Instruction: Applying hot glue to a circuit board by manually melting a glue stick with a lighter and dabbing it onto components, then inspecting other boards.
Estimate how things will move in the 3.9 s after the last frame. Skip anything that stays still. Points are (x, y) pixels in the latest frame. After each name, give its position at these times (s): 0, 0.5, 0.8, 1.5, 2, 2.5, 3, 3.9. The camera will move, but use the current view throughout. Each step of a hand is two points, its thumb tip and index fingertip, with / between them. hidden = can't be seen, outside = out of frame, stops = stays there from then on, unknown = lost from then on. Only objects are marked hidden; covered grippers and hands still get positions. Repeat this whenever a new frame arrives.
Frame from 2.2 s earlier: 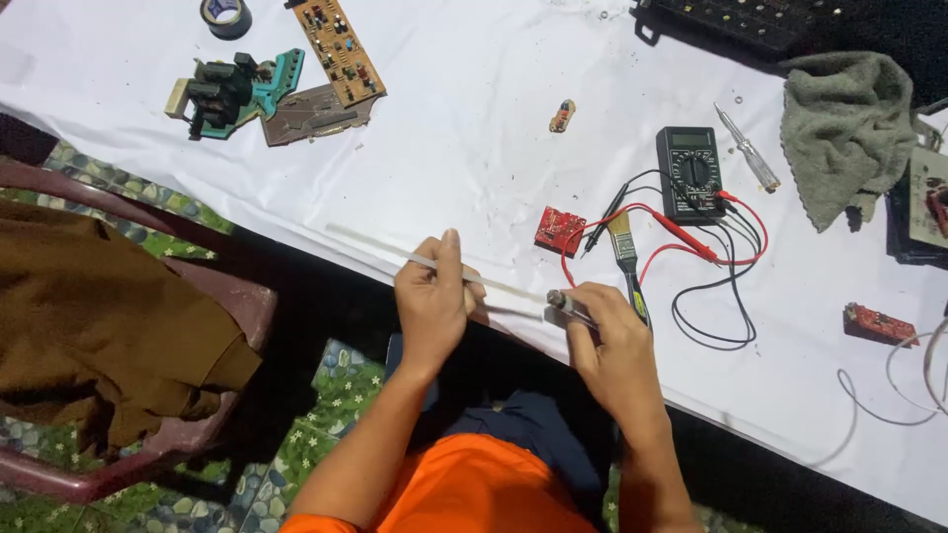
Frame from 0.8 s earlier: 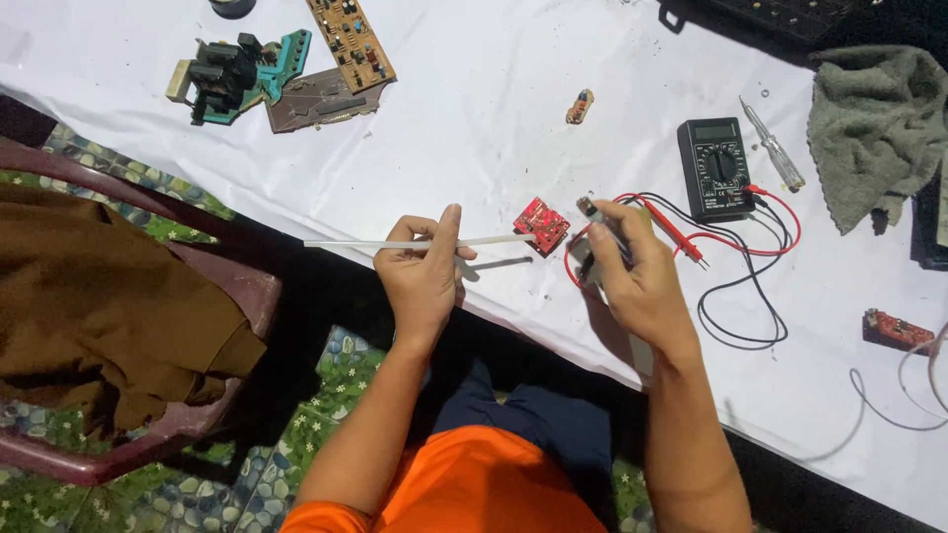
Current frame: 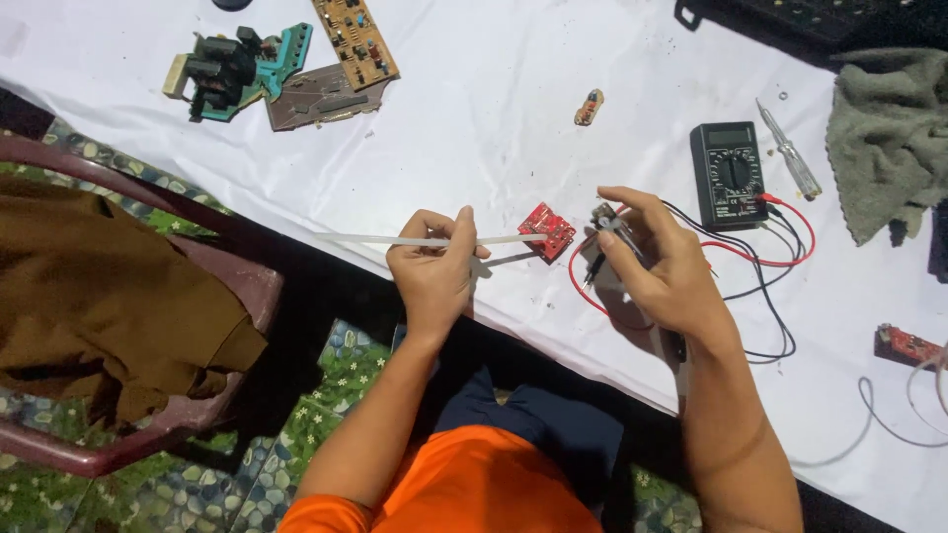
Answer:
translucent hot glue stick: (430, 241) (436, 238) (436, 238) (445, 238) (442, 235) (444, 234) stops
gas lighter: (619, 237) (602, 265) (603, 265) (596, 258) (605, 255) (587, 260) (583, 259) (574, 262)
left hand: (471, 213)/(468, 240) (480, 211)/(477, 240) (477, 208)/(476, 237) (482, 214)/(482, 240) (480, 206)/(479, 235) (481, 208)/(480, 236) (479, 202)/(481, 231) (490, 205)/(489, 233)
right hand: (608, 236)/(602, 197) (582, 270)/(582, 231) (592, 266)/(582, 231) (607, 255)/(578, 231) (612, 254)/(588, 227) (599, 255)/(570, 246) (596, 255)/(581, 248) (589, 256)/(572, 247)

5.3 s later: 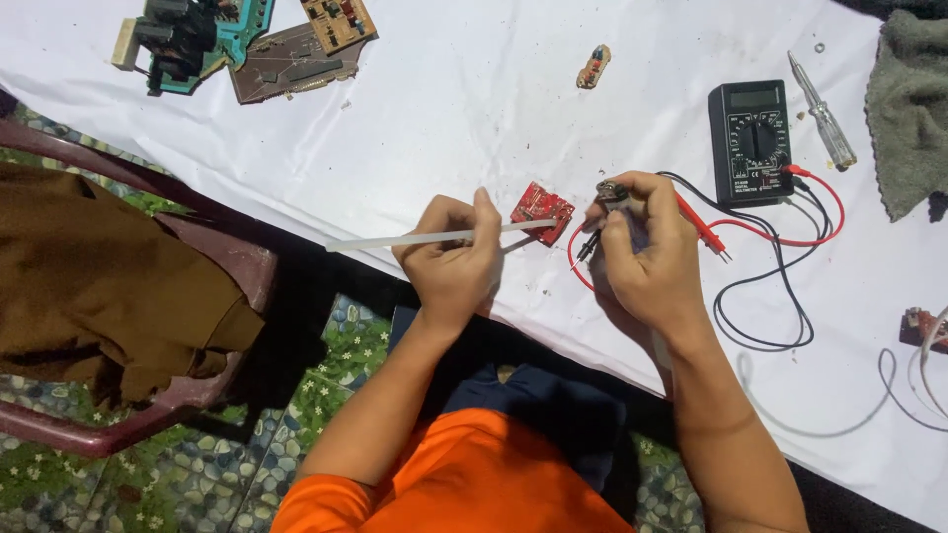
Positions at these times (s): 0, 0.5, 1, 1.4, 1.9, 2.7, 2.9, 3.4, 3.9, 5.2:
translucent hot glue stick: (441, 237) (538, 233) (709, 140) (710, 148) (701, 181) (708, 188) (706, 176) (695, 191) (646, 250) (748, 213)
gas lighter: (619, 203) (605, 226) (639, 200) (641, 198) (637, 209) (642, 210) (641, 210) (642, 210) (637, 228) (653, 223)
small square red circuit board: (542, 213) (553, 215) (564, 217) stops
left hand: (484, 193)/(488, 233) (576, 189)/(561, 218) (572, 249)/(553, 142) (585, 231)/(564, 174) (583, 233)/(560, 183) (581, 231)/(563, 185) (583, 231)/(564, 186) (582, 231)/(565, 187) (583, 230)/(565, 189) (588, 235)/(559, 162)
right hand: (615, 216)/(612, 187) (565, 215)/(570, 208) (603, 192)/(601, 187) (600, 192)/(603, 185) (592, 206)/(598, 196) (601, 200)/(605, 196) (602, 202)/(606, 199) (604, 209)/(609, 209) (604, 218)/(613, 222) (605, 211)/(619, 204)

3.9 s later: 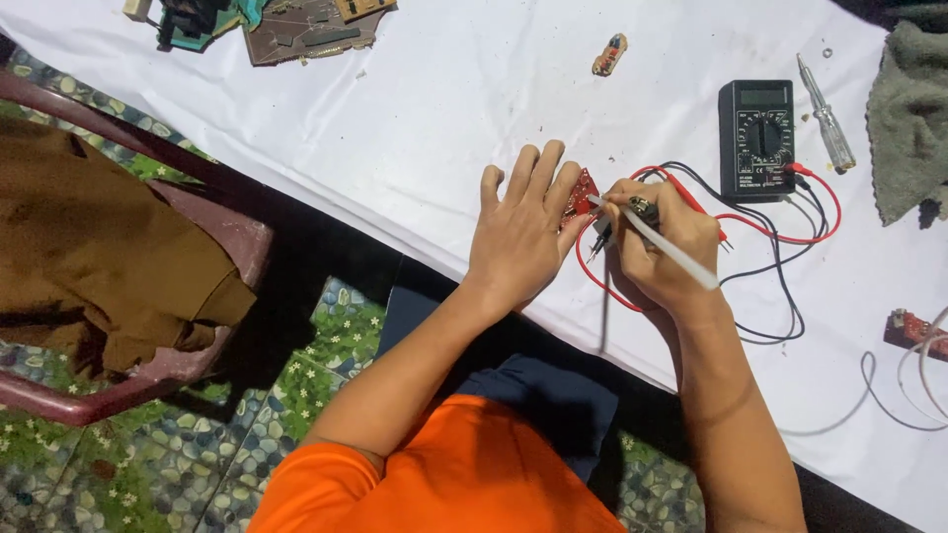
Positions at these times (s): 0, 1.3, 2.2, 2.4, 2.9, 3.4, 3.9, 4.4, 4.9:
translucent hot glue stick: (652, 235) (756, 201) (491, 239) (479, 230) (458, 222) (448, 231) (454, 232) (455, 241) (439, 222)
gas lighter: (644, 213) (662, 208) (640, 225) (637, 217) (632, 228) (621, 233) (626, 225) (621, 230) (628, 201)
left hand: (590, 214)/(574, 172) (595, 219)/(572, 143) (509, 182)/(533, 223) (494, 175)/(520, 217) (474, 173)/(504, 210) (476, 175)/(502, 218) (471, 179)/(506, 219) (539, 181)/(536, 224) (501, 161)/(517, 200)
right hand: (612, 202)/(622, 205) (615, 194)/(630, 188) (581, 215)/(608, 202) (585, 214)/(600, 189) (583, 227)/(585, 216) (582, 232)/(573, 223) (587, 223)/(573, 216) (586, 222)/(574, 212) (618, 212)/(608, 168)

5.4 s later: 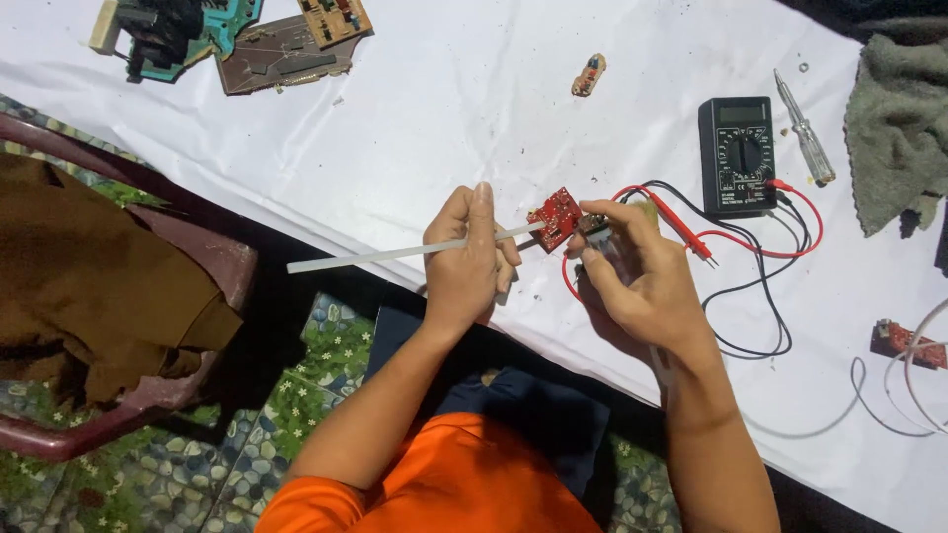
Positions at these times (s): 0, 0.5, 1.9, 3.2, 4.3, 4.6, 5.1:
translucent hot glue stick: (419, 250) (428, 249) (449, 242) (467, 259) (482, 254) (457, 241) (444, 234)
gas lighter: (604, 240) (599, 260) (589, 256) (621, 236) (593, 235) stops
left hand: (481, 188)/(498, 228) (490, 190)/(510, 228) (515, 190)/(532, 232) (512, 193)/(523, 237) (544, 189)/(532, 240) (523, 179)/(511, 234) (538, 184)/(512, 229)
right hand: (589, 255)/(582, 207) (583, 253)/(568, 238) (580, 250)/(580, 238) (614, 232)/(629, 190) (567, 247)/(568, 181) (556, 248)/(557, 195) (555, 244)/(559, 196)

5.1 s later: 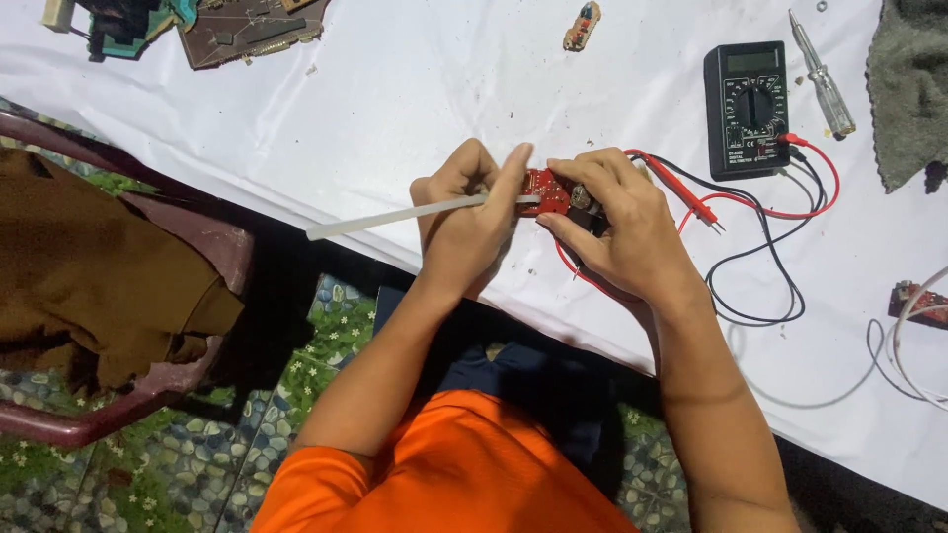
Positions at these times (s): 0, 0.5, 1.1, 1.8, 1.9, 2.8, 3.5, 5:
translucent hot glue stick: (425, 209) (483, 206) (433, 225) (486, 217) (486, 215) (481, 219) (432, 238) (338, 215)
gas lighter: (587, 207) (589, 208) (588, 207) (588, 207) (587, 208) (585, 208) (583, 207) (574, 234)
left hand: (523, 150)/(498, 200) (517, 145)/(505, 207) (505, 148)/(496, 212) (514, 150)/(509, 213) (513, 152)/(506, 212) (504, 151)/(502, 214) (482, 150)/(476, 220) (430, 136)/(460, 187)
right hand: (547, 215)/(549, 162) (546, 216)/(552, 166) (544, 216)/(553, 166) (545, 216)/(553, 166) (544, 217)/(554, 166) (544, 218)/(552, 171) (545, 217)/(551, 164) (549, 227)/(567, 212)

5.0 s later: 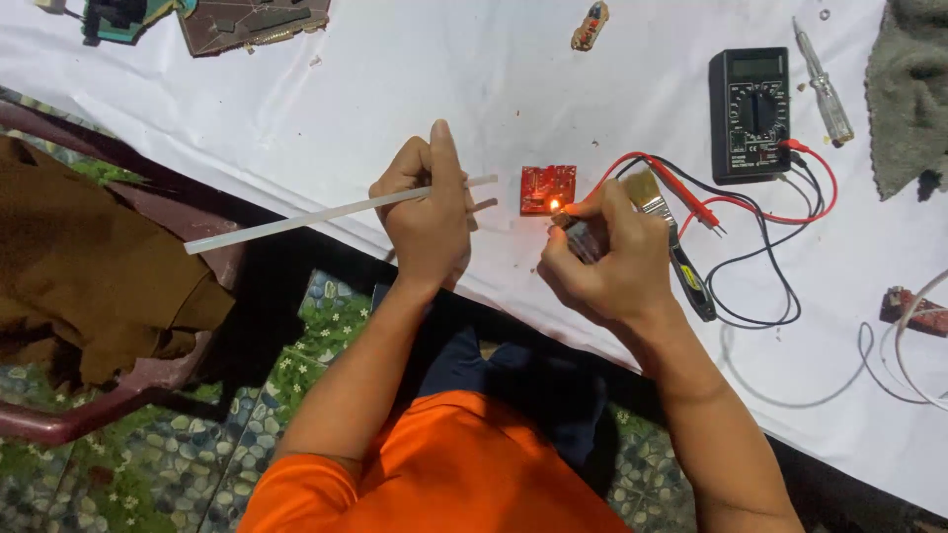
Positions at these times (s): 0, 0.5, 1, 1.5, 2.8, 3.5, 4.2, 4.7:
translucent hot glue stick: (344, 210) (344, 211) (344, 210) (346, 212) (343, 208) (341, 208) (423, 204) (404, 221)
gas lighter: (579, 235) (572, 229) (566, 225) (565, 224) (559, 242) (594, 230) (597, 257) (609, 272)
left hand: (440, 133)/(468, 185) (440, 133)/(465, 184) (442, 133)/(466, 184) (443, 134)/(470, 188) (443, 136)/(467, 187) (442, 136)/(466, 187) (523, 159)/(528, 214) (506, 177)/(520, 226)
right hand: (553, 228)/(572, 213) (551, 225)/(573, 206) (548, 223)/(568, 207) (546, 223)/(561, 202) (557, 237)/(533, 206) (561, 211)/(563, 208) (545, 234)/(544, 218) (550, 239)/(551, 231)

